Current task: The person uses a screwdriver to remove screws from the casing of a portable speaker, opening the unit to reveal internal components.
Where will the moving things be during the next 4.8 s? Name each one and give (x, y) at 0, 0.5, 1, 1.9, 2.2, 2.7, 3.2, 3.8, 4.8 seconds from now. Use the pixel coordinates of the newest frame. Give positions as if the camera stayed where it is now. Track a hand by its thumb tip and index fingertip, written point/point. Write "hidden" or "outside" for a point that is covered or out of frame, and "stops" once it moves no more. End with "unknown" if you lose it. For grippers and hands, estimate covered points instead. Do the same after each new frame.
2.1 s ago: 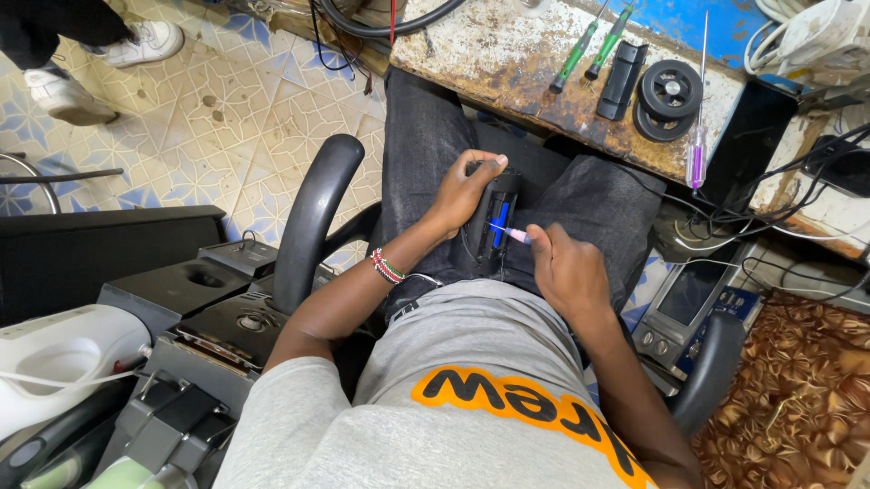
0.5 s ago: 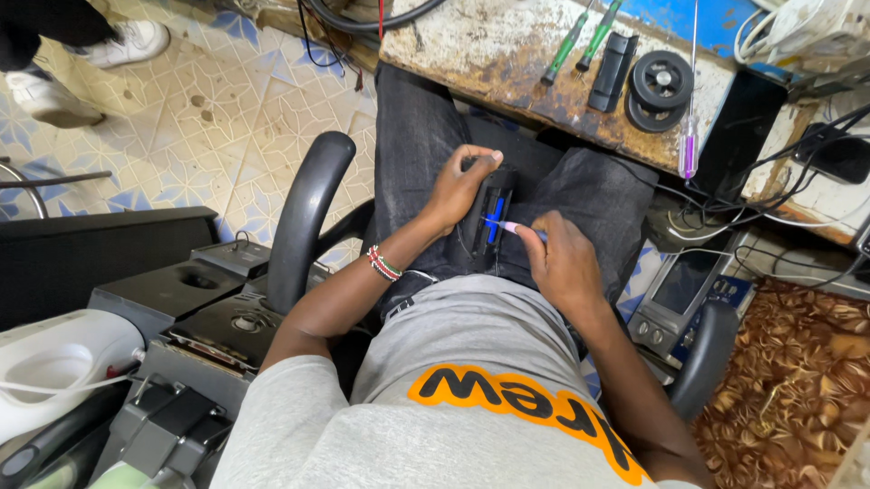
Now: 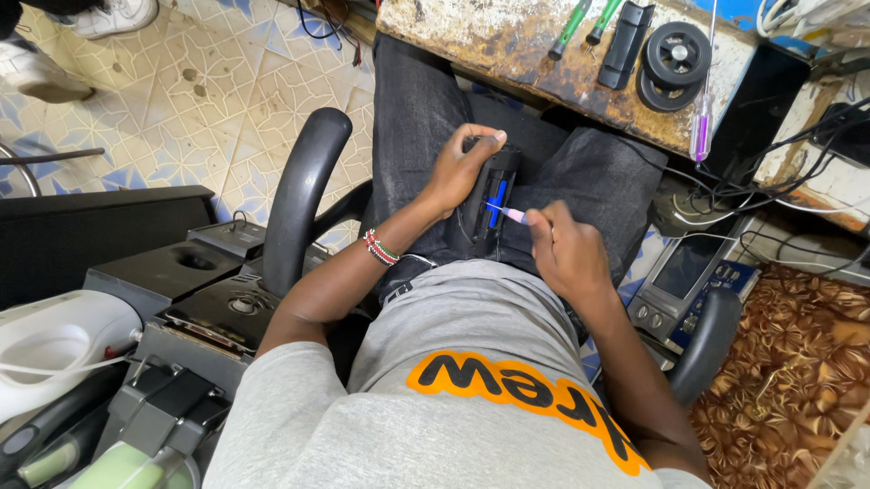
right hand: (529, 217)/(539, 227) (517, 223)/(530, 221) (513, 221)/(526, 217) (515, 219)/(536, 221) (509, 216)/(523, 216) (521, 219)/(527, 210) (515, 214)/(536, 222) (518, 217)/(541, 230) (515, 221)/(536, 225)

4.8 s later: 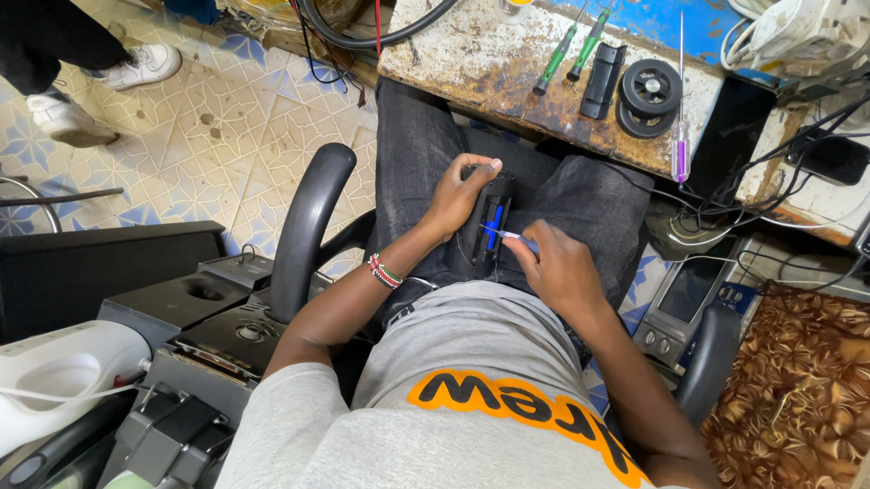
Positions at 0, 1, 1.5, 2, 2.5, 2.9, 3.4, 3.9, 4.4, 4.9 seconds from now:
black cylindrical portable speaker: (488, 220) (487, 219) (479, 218) (483, 235) (483, 235) (484, 237) (487, 240) (494, 243) (478, 239) (477, 241)
blue and pink screwdriver: (514, 238) (515, 235) (539, 241) (539, 250) (538, 250) (528, 238) (534, 237) (552, 232) (540, 229) (541, 225)
left hand: (500, 161)/(493, 160) (500, 159)/(493, 158) (486, 159)/(499, 155) (490, 167)/(519, 173) (489, 167)/(519, 174) (495, 172)/(523, 177) (499, 174)/(528, 181) (516, 173)/(523, 178) (506, 172)/(498, 171) (499, 177)/(489, 176)
right hand: (507, 240)/(528, 244) (513, 235)/(525, 226) (551, 241)/(550, 234) (557, 244)/(552, 239) (554, 243)/(551, 240) (535, 245)/(534, 233) (540, 243)/(541, 233) (557, 230)/(563, 226) (547, 220)/(544, 248) (536, 225)/(548, 219)

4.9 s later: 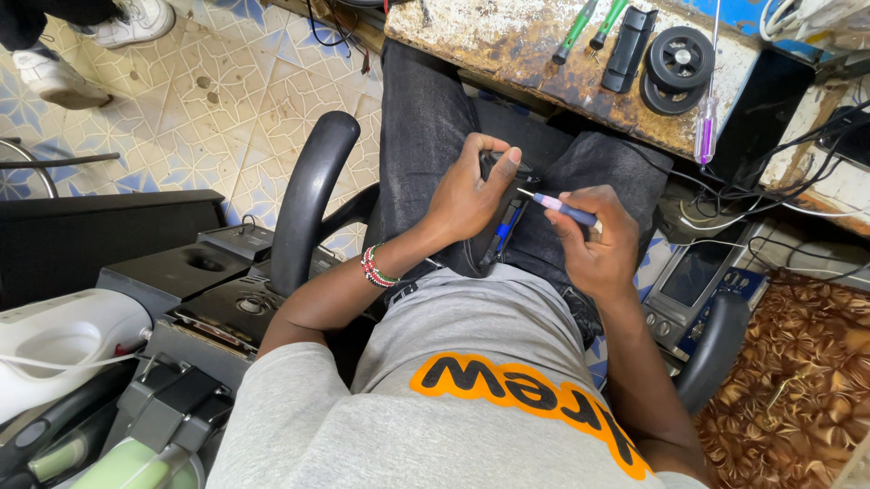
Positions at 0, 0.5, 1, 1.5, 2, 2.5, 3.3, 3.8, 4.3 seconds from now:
left hand: (516, 154)/(504, 152) (524, 158)/(510, 152) (518, 154)/(507, 150) (521, 155)/(508, 149) (521, 155)/(508, 149) (512, 147)/(513, 144) (509, 199)/(514, 162) stops
right hand: (552, 207)/(565, 200) (566, 205)/(560, 227) (549, 205)/(559, 207) (547, 206)/(552, 222) (555, 197)/(556, 217) (563, 211)/(564, 201) (548, 212)/(563, 214) (583, 209)/(577, 201) (568, 208)/(576, 211)

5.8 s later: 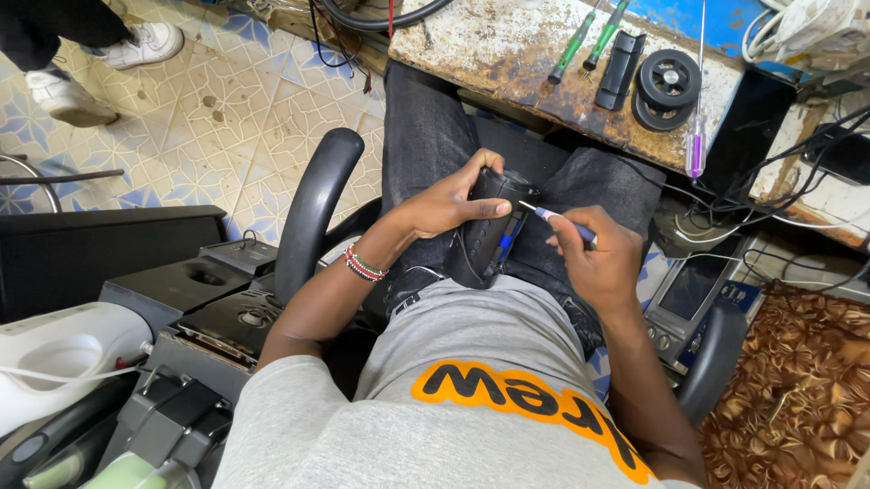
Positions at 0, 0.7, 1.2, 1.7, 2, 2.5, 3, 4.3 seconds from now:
black cylindrical portable speaker: (488, 230) (490, 233) (489, 233) (490, 232) (492, 231) (522, 203) (526, 206) (507, 202)
blue and pink screwdriver: (556, 220) (558, 225) (562, 224) (562, 221) (562, 221) (620, 217) (568, 186) (562, 214)
left hand: (508, 208)/(503, 178) (514, 209)/(504, 181) (514, 207)/(503, 179) (516, 210)/(505, 181) (518, 209)/(508, 180) (534, 219)/(521, 182) (538, 222)/(524, 184) (513, 173)/(516, 151)
right hand: (555, 215)/(558, 228) (569, 212)/(567, 251) (549, 222)/(571, 220) (554, 218)/(569, 218) (558, 218)/(565, 238) (599, 223)/(605, 198) (511, 233)/(540, 170) (565, 228)/(558, 202)

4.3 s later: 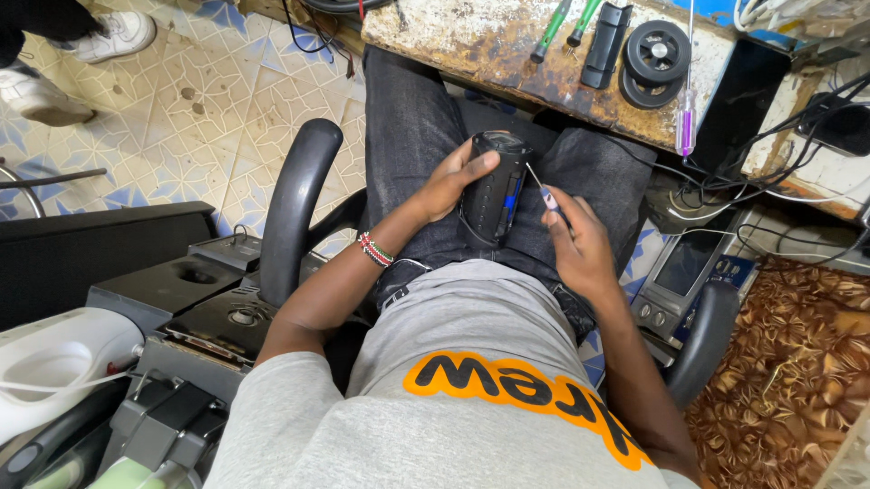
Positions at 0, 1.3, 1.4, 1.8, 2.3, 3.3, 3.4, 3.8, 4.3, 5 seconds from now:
black cylindrical portable speaker: (493, 189) (489, 167) stops
blue and pink screwdriver: (549, 200) (510, 221) (509, 219) (510, 220) (512, 220) stops
left hand: (498, 158)/(501, 134) (500, 149)/(497, 151) (499, 147)/(497, 152) (501, 150)/(497, 158) stops
right hand: (552, 214)/(545, 187) (515, 213)/(531, 237) (509, 214)/(528, 232) (504, 222)/(511, 213) (511, 215)/(530, 228) (510, 221)/(515, 214) (507, 222)/(515, 213) (512, 219)/(520, 219) (519, 220)/(530, 231) (517, 220)/(520, 216)

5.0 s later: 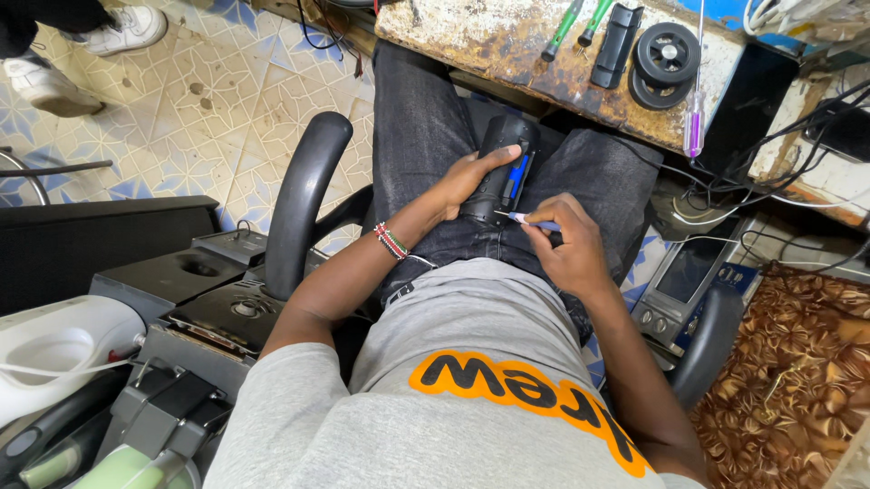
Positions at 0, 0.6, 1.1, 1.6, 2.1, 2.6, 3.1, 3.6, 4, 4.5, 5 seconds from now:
right hand: (525, 219)/(529, 215) (555, 210)/(548, 226) (542, 219)/(541, 213) (537, 215)/(543, 240) (534, 216)/(541, 206) (533, 212)/(540, 217) (536, 214)/(544, 236) (531, 221)/(542, 223) (528, 222)/(536, 213) (530, 219)/(543, 232) (528, 229)/(540, 220)

